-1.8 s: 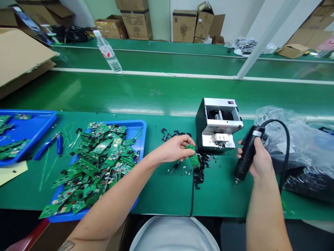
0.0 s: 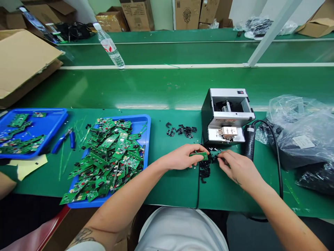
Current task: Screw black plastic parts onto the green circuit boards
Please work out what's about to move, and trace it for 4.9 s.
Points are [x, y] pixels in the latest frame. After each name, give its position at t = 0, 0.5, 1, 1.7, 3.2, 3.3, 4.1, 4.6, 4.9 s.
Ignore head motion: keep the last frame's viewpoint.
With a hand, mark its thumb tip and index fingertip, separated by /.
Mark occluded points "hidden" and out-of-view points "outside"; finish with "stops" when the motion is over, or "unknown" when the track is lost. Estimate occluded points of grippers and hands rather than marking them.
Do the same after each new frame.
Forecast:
black electric screwdriver: [249, 144] [249, 144] [249, 144] [249, 144] [248, 150] [248, 150] [309, 113] [292, 104] [282, 100]
green circuit board: [200, 156] [208, 163] [210, 161] [210, 165] [206, 137] stops
small black plastic part: [218, 158] [223, 159] [217, 159] [216, 165] hidden hidden hidden hidden hidden
left hand: [205, 157]/[209, 156] [214, 165]/[210, 161] [215, 163]/[212, 158] [215, 166]/[213, 164] [207, 138]/[206, 137] [207, 138]/[206, 137] [209, 137]/[207, 137] stops
right hand: [218, 160]/[220, 157] [227, 160]/[223, 157] [220, 163]/[218, 158] [220, 169]/[218, 166] [245, 140]/[249, 139] unknown

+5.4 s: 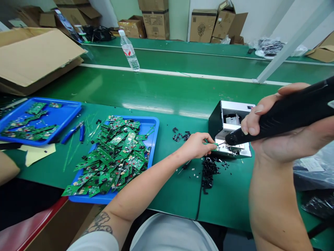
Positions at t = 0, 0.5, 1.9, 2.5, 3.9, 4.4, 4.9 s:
black electric screwdriver: [284, 114] [290, 110] [306, 139] [296, 127] hidden hidden [252, 166]
green circuit board: [212, 145] [212, 146] [214, 147] [213, 146] [174, 101] [206, 102] [206, 102]
left hand: [218, 147]/[214, 147] [217, 147]/[213, 147] [217, 147]/[213, 147] [217, 147]/[214, 147] [184, 113]/[183, 101] [145, 138]/[147, 134] [149, 132]/[152, 131]
right hand: outside/[281, 90] outside/[261, 103] unknown

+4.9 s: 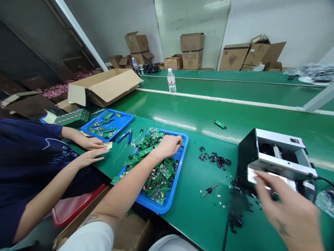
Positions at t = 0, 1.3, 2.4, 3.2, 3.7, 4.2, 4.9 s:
black electric screwdriver: [308, 191] [308, 191] [308, 191] [308, 191] [308, 191] outside outside
green circuit board: [180, 144] [215, 172] [219, 174] [222, 177] [231, 183] [243, 178] [243, 175]
small black plastic part: hidden [220, 173] [223, 174] [226, 179] [236, 185] hidden hidden
left hand: [179, 145]/[181, 145] [219, 171]/[214, 171] [221, 172]/[219, 172] [225, 175]/[222, 176] [235, 179]/[229, 180] [245, 174]/[244, 176] [247, 174]/[243, 174]
right hand: [244, 179]/[241, 170] [225, 177]/[222, 174] [228, 181]/[227, 178] [231, 184]/[231, 182] [251, 196]/[249, 189] unknown

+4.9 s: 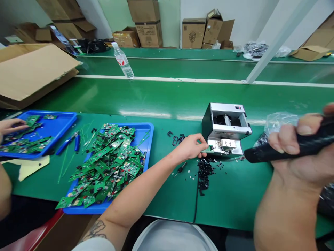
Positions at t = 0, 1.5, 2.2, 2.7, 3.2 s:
black electric screwdriver: [295, 143] [254, 116] [247, 115] [247, 117] [275, 131]
right hand: outside outside/[255, 81] [323, 97]/[247, 96] [317, 104]/[241, 105] outside/[284, 111]

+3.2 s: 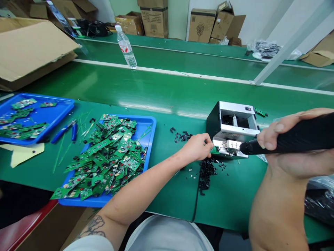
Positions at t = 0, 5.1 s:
green circuit board: [214, 150] [200, 165]
left hand: [213, 146]/[212, 148] [210, 172]/[209, 167]

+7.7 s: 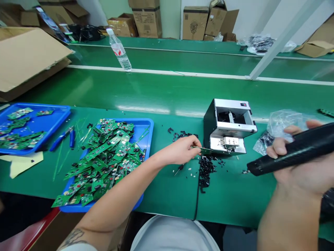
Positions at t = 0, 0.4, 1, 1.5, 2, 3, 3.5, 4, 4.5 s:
green circuit board: [204, 149] [192, 160] [194, 155] [199, 167] [210, 178] [209, 174] [208, 172] stops
small black plastic part: hidden hidden hidden hidden [219, 169] [215, 177] hidden hidden hidden
left hand: [203, 150]/[200, 150] [199, 157]/[194, 161] [202, 156]/[195, 161] [203, 165]/[201, 166] [214, 178]/[211, 177] [211, 172]/[212, 171] [209, 170]/[212, 171] [209, 169]/[211, 170] [207, 168]/[211, 168]

